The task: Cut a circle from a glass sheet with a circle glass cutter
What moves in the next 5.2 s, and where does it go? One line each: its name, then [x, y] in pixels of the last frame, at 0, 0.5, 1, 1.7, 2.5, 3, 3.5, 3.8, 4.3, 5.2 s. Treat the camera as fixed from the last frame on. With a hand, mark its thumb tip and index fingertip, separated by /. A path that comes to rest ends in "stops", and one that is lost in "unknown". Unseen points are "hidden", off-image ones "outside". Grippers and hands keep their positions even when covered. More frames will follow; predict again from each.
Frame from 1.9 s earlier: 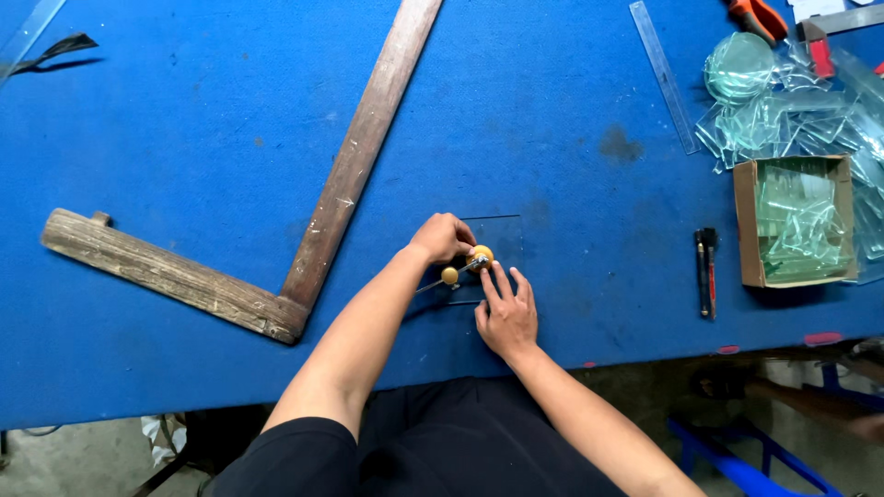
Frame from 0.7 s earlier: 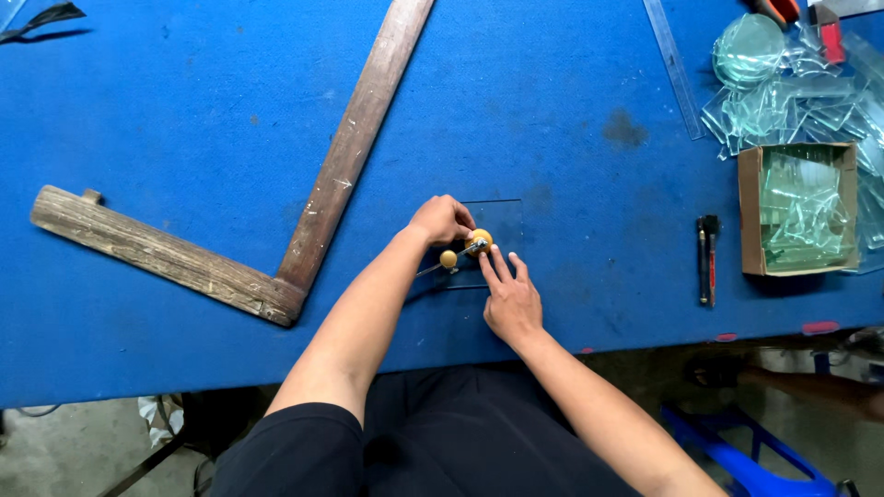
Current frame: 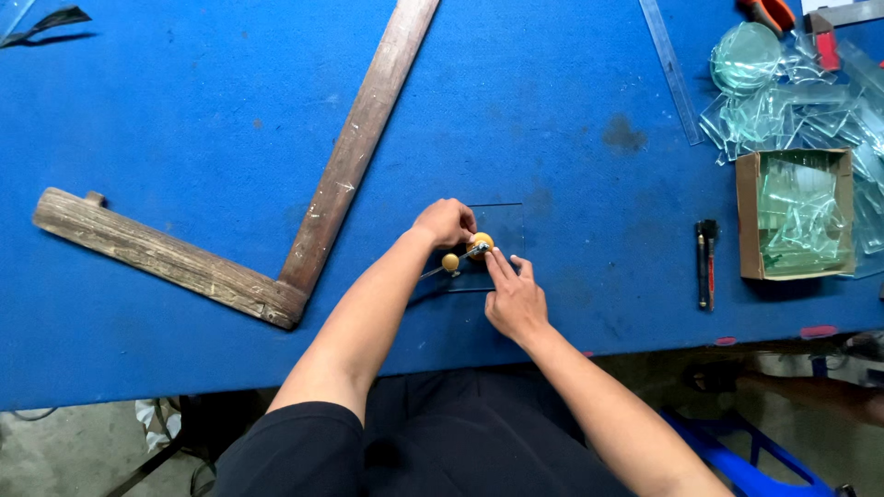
small red-handled brush: [711, 265] [711, 265] [711, 265] [711, 265] [711, 265] [711, 265] [711, 265] [711, 265] [717, 264] [501, 309]
left hand: [473, 240]/[475, 233] [477, 270]/[472, 245] [477, 243]/[473, 239] [479, 245]/[468, 243] [473, 244]/[470, 245] [474, 247]/[469, 245] [392, 263]/[385, 252] [432, 337]/[431, 331] [364, 303]/[362, 292] [392, 297]/[391, 291]
right hand: [502, 296]/[487, 256] [497, 300]/[487, 256] [504, 276]/[489, 254] [485, 242]/[483, 242] [485, 236]/[482, 238] [485, 231]/[483, 229] [623, 266]/[621, 258] [718, 284]/[733, 272] [723, 270]/[720, 271] [500, 323]/[495, 308]

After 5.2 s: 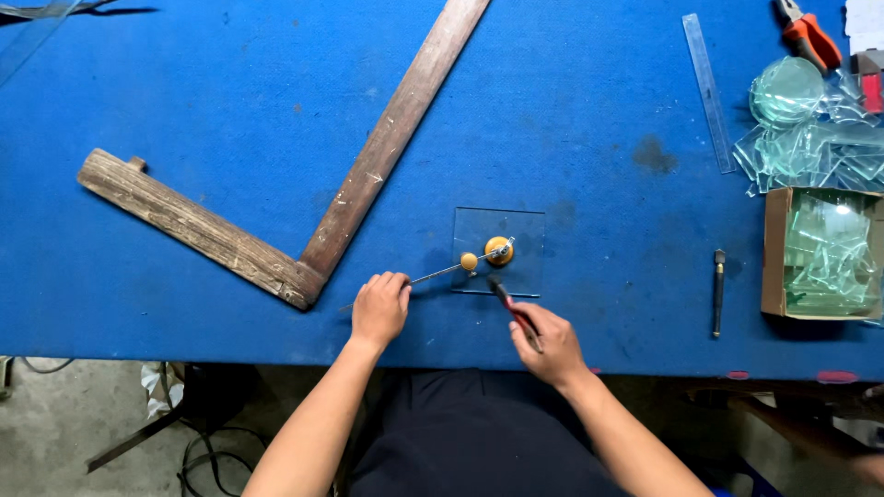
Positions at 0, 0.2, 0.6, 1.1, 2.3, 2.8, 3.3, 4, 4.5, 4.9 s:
circle glass cutter with yellow knobs and metal rod: [468, 261] [468, 257] [468, 249] [470, 248] [477, 240] [474, 244] [473, 252] [475, 247] [473, 250] [471, 255]
small red-handled brush: [517, 312] [501, 308] [483, 295] [477, 291] [547, 290] [527, 219] [485, 214] [528, 302] [627, 276] [649, 288]
left hand: [408, 289]/[407, 284] [406, 281]/[405, 275] [402, 257]/[401, 251] [401, 254]/[400, 248] [405, 231]/[404, 223] [403, 242]/[402, 236] [403, 268]/[401, 263] [405, 254]/[403, 249] [402, 263]/[403, 254] [398, 275]/[402, 269]
right hand: [513, 326]/[510, 311] [497, 321]/[494, 310] [481, 307]/[478, 297] [476, 303]/[472, 294] [542, 300]/[538, 292] [532, 227]/[521, 218] [491, 220]/[480, 219] [528, 309]/[515, 302] [626, 284]/[627, 271] [603, 299]/[634, 281]

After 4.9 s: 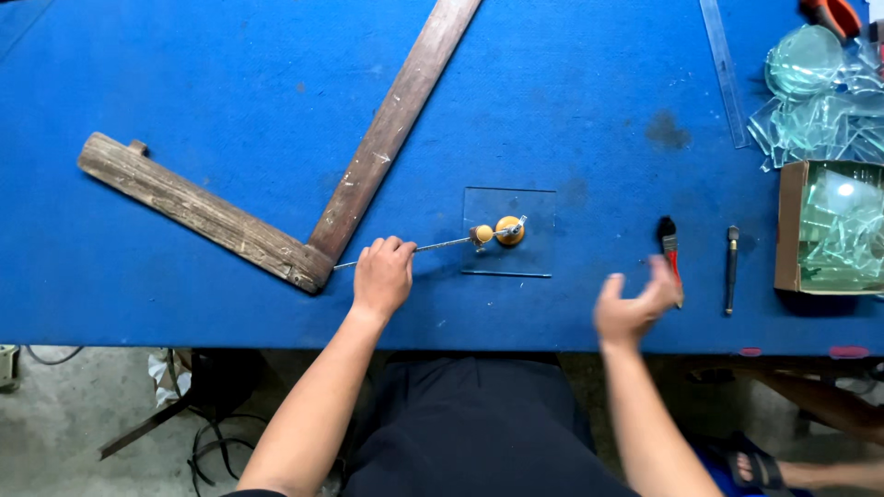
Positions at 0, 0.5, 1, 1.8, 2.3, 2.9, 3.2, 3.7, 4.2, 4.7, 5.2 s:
left hand: [411, 255]/[414, 250] [409, 255]/[414, 248] [397, 255]/[396, 239] [443, 271]/[447, 271] [496, 296]/[497, 292] [491, 315]/[486, 271] [504, 289]/[473, 260] [531, 270]/[460, 254] [535, 314]/[520, 275] [535, 321]/[530, 269] [531, 325]/[527, 270]
right hand: [618, 276]/[650, 256] [520, 294]/[517, 281] [515, 280]/[508, 274] [485, 234]/[482, 233] [416, 228]/[414, 232] [420, 233]/[409, 242] [420, 236]/[405, 241] [423, 230]/[403, 231] [427, 238]/[414, 247] [421, 256]/[420, 265] [424, 231]/[419, 241]

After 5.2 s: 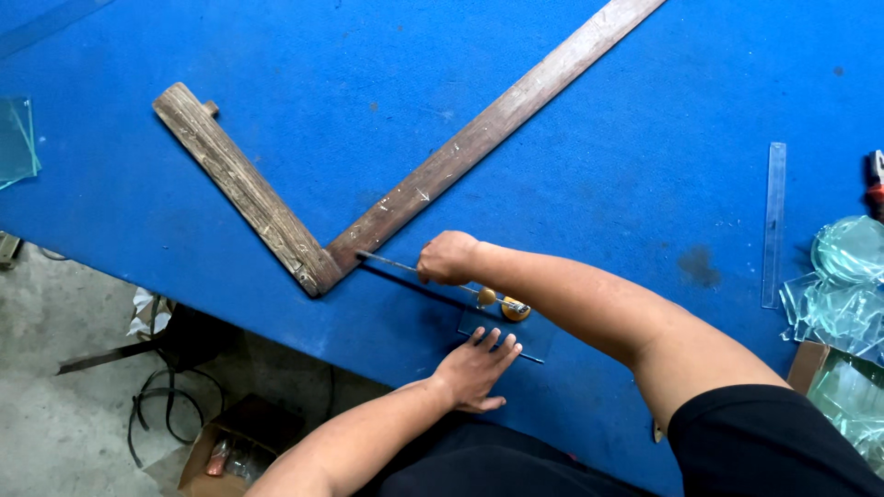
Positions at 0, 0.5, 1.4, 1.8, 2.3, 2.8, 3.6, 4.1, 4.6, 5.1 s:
circle glass cutter with yellow knobs and metal rod: [486, 295] [492, 285] [520, 272] [536, 275] [551, 290] [562, 310] [557, 340] stops
small red-handled brush: [659, 418] [659, 418] [659, 418] [659, 418] [659, 418] [659, 418] [659, 418] [659, 418] [658, 444] [701, 467]
right hand: [434, 275]/[427, 282] [452, 253]/[449, 256] [515, 229]/[512, 218] [547, 232]/[549, 222] [585, 262]/[589, 255] [604, 304]/[606, 303] [591, 358]/[591, 362] [588, 359]/[588, 361] [649, 416]/[661, 407] [690, 490]/[698, 485]

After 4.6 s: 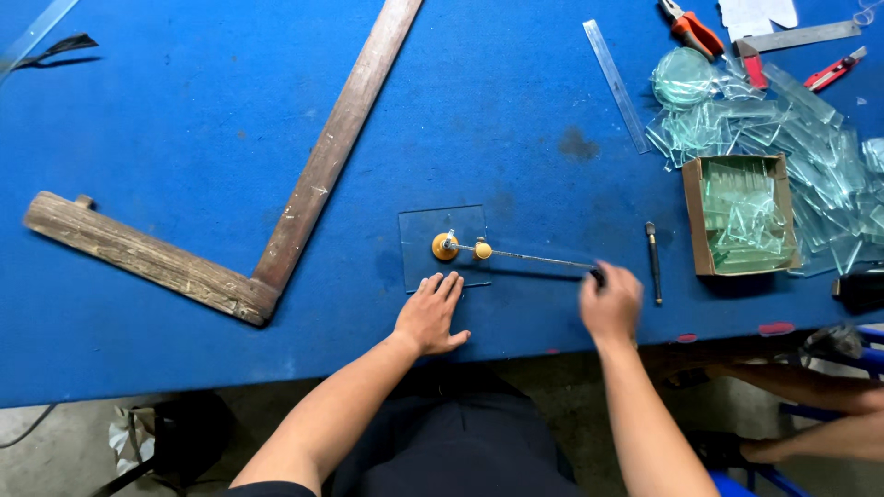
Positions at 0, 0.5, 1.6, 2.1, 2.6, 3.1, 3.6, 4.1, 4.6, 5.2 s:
circle glass cutter with yellow knobs and metal rod: [482, 250] [482, 250] [482, 246] [478, 258] [466, 271] [448, 275] [429, 271] [419, 262] [413, 258] [411, 257]
small red-handled brush: [610, 300] [657, 305] [642, 259] stops
left hand: [469, 337]/[461, 280] [471, 335]/[462, 280] [419, 283]/[409, 244] [414, 280]/[409, 242] [412, 280]/[408, 242] [412, 281]/[408, 242] [391, 268]/[408, 243] [392, 267]/[409, 242] [386, 277]/[403, 242] [386, 279]/[402, 243]
right hand: [590, 278]/[595, 265] [656, 325]/[660, 317] [500, 251]/[499, 250] [494, 270]/[493, 270] [479, 288]/[477, 287] [449, 295]/[449, 293] [421, 288]/[422, 289] [408, 276]/[407, 276] [400, 269]/[401, 270] [418, 270]/[414, 272]

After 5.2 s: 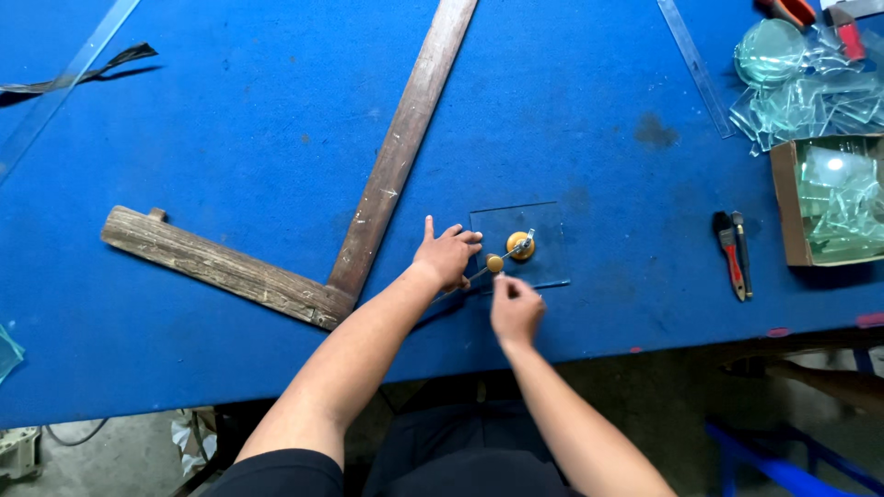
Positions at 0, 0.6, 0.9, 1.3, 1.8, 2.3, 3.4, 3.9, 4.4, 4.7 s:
circle glass cutter with yellow knobs and metal rod: [495, 264] [496, 264] [495, 264] [493, 262] [489, 257] [487, 251] [490, 247] stops
large L-shaped wooden square: [380, 195] [380, 195] [380, 195] [380, 195] [380, 195] [380, 195] [380, 195] [376, 190] [346, 173] [346, 173]
left hand: [466, 287]/[479, 248] [468, 287]/[479, 249] [468, 288]/[479, 249] [463, 283]/[477, 249] [457, 273]/[474, 245] [454, 262]/[458, 252] [457, 254]/[463, 235] [358, 285]/[334, 261] [458, 281]/[452, 237] [494, 294]/[472, 250]
right hand: [501, 277]/[496, 279] [532, 280]/[542, 218] stops

